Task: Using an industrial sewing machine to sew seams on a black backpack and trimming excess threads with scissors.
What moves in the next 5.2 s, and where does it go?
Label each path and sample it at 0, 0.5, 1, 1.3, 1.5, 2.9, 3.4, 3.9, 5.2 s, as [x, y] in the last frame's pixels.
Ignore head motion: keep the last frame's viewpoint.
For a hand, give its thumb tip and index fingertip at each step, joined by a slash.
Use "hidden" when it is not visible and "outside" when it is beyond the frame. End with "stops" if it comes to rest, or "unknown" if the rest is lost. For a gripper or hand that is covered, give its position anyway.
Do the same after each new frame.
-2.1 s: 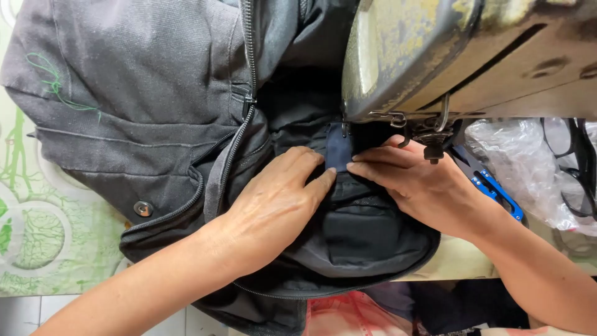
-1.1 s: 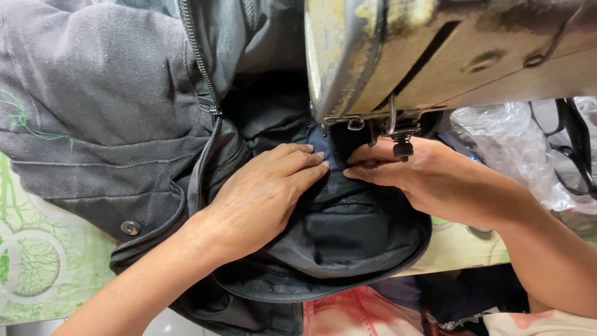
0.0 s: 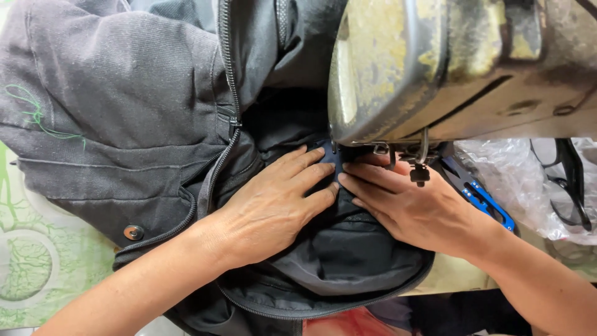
black and grey backpack: [216, 154] [218, 152] [217, 146] [215, 140] [216, 138] [216, 135] [215, 127] [211, 117] [218, 126]
left hand: [318, 200]/[331, 193] [319, 201]/[338, 189] [316, 195]/[334, 187] [313, 188]/[334, 177] [313, 184]/[334, 169] [326, 179]/[332, 166] [316, 177]/[336, 164] [312, 161]/[333, 149] [310, 149]/[319, 145]
right hand: [379, 194]/[344, 176] [373, 196]/[345, 177] [365, 195]/[342, 170] [364, 186]/[341, 169] [366, 182]/[342, 163] [391, 183]/[346, 165] [398, 184]/[345, 165] [379, 168]/[347, 154] [532, 230]/[492, 183]

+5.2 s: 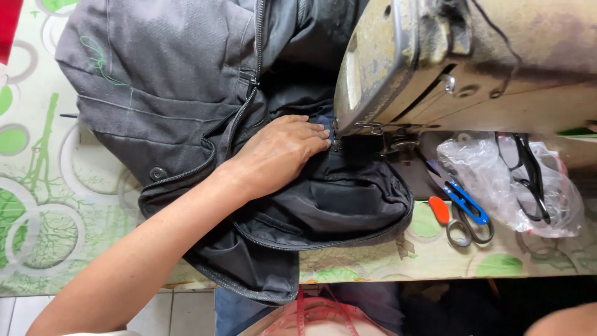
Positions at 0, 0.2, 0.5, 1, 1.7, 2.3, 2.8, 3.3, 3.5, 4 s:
black and grey backpack: [238, 126] [239, 123] [238, 120] [237, 126] [226, 180] [246, 202] [257, 214] [244, 193] [252, 195] [259, 207]
left hand: [315, 150]/[323, 148] [312, 148]/[321, 145] [310, 148]/[323, 144] [313, 126]/[312, 126] [285, 142]/[281, 119] [283, 148]/[252, 141] [304, 175]/[260, 179] [283, 155]/[280, 102] [285, 162]/[266, 106] [291, 186]/[252, 139]

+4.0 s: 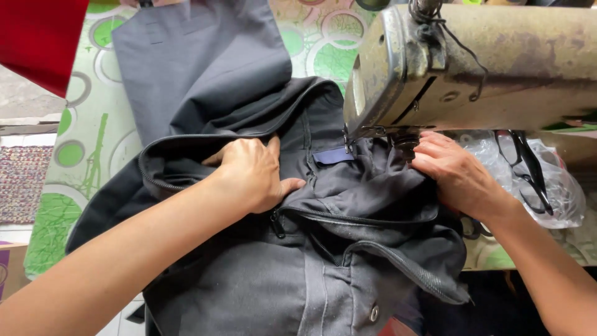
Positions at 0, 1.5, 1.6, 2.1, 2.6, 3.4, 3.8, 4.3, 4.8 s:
black and grey backpack: [280, 201] [270, 194] [270, 196] [268, 196] [270, 196] [270, 196] [269, 191] [269, 188] [272, 184]
left hand: [309, 180]/[271, 139] [298, 169]/[308, 158] [291, 165]/[304, 158] [310, 164]/[310, 163] [309, 163]/[305, 171] [295, 178]/[311, 167] [315, 182]/[295, 183] [334, 191]/[319, 174] [332, 190]/[336, 158]
right hand: [432, 161]/[424, 172] [368, 172]/[357, 156] [371, 174]/[361, 158] [358, 160]/[352, 154] [356, 157]/[353, 159] [361, 183]/[349, 164] stops

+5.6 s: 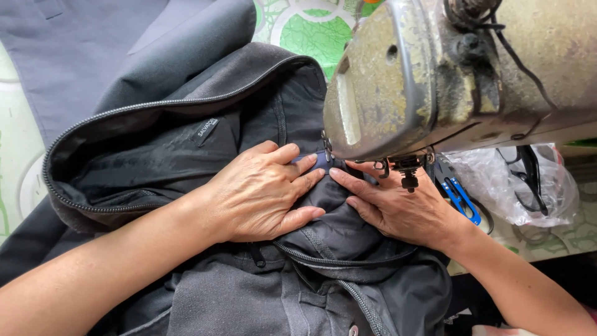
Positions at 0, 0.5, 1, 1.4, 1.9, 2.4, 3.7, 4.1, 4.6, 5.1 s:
black and grey backpack: [247, 210] [247, 206] [248, 206] [248, 202] [249, 199] [252, 198] [258, 203] [254, 227] [268, 232] [288, 220]
left hand: [323, 217]/[322, 169] [323, 213]/[320, 166] [322, 209]/[321, 164] [323, 205]/[320, 160] [325, 197]/[319, 153] [327, 190]/[318, 147] [321, 182]/[318, 146] [323, 183]/[318, 149] [347, 189]/[314, 156] [327, 180]/[298, 166]
right hand: [351, 199]/[334, 173] [352, 195]/[334, 170] [351, 189]/[333, 164] [352, 184]/[334, 161] [350, 176]/[342, 155] [350, 167]/[342, 147] [450, 273]/[461, 224] [336, 269]/[386, 191] [374, 205]/[367, 164] [402, 181]/[382, 149]

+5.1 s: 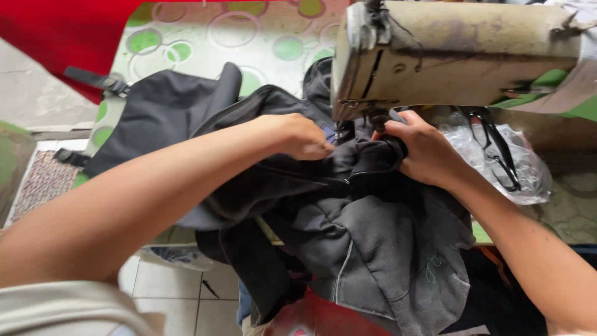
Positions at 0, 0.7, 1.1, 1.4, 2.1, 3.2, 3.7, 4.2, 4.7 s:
black and grey backpack: [303, 187] [336, 202] [358, 197] [356, 190] [356, 188] [353, 183] [357, 187] stops
left hand: [333, 152]/[316, 151] [338, 182]/[323, 175] [326, 164]/[323, 173] [314, 177]/[338, 164] [322, 178]/[337, 162] [313, 167]/[327, 152] [321, 167]/[333, 154] [324, 169]/[336, 154] [333, 157]/[328, 164]
right hand: [394, 161]/[377, 135] [408, 143]/[409, 140] [417, 140]/[415, 142] [406, 179]/[368, 152] [357, 183]/[344, 163] [356, 156]/[338, 154] [371, 172]/[346, 159] [374, 168]/[343, 159] [370, 164]/[350, 164]

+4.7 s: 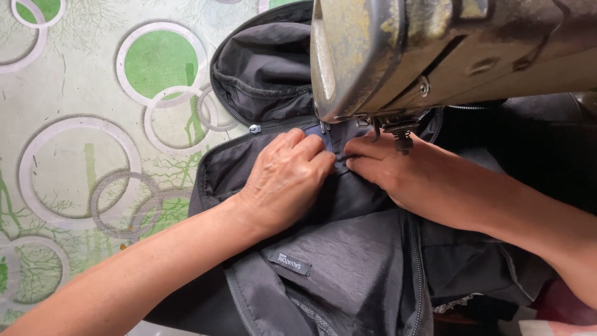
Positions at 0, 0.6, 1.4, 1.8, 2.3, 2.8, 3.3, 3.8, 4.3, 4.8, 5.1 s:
black and grey backpack: [368, 205] [377, 206] [380, 208] [382, 207] [387, 210] [381, 210] [369, 210] [366, 203] [365, 200] stops
left hand: [323, 159]/[316, 172] [327, 163]/[327, 173] [341, 163]/[336, 160] [345, 161]/[338, 158] [333, 155]/[327, 163] [329, 173]/[332, 172] [320, 189]/[329, 172] [320, 185]/[327, 161] [312, 186]/[324, 166] [311, 183]/[326, 163] [309, 180]/[323, 161]
right hand: [378, 171]/[349, 173] [375, 163]/[362, 168] [364, 163]/[354, 167] [356, 161]/[350, 167] [378, 174]/[356, 181] [363, 199]/[349, 177] [358, 206]/[338, 162] [354, 207]/[333, 164] [352, 202]/[334, 164] [352, 201]/[334, 160] [348, 197]/[331, 158]

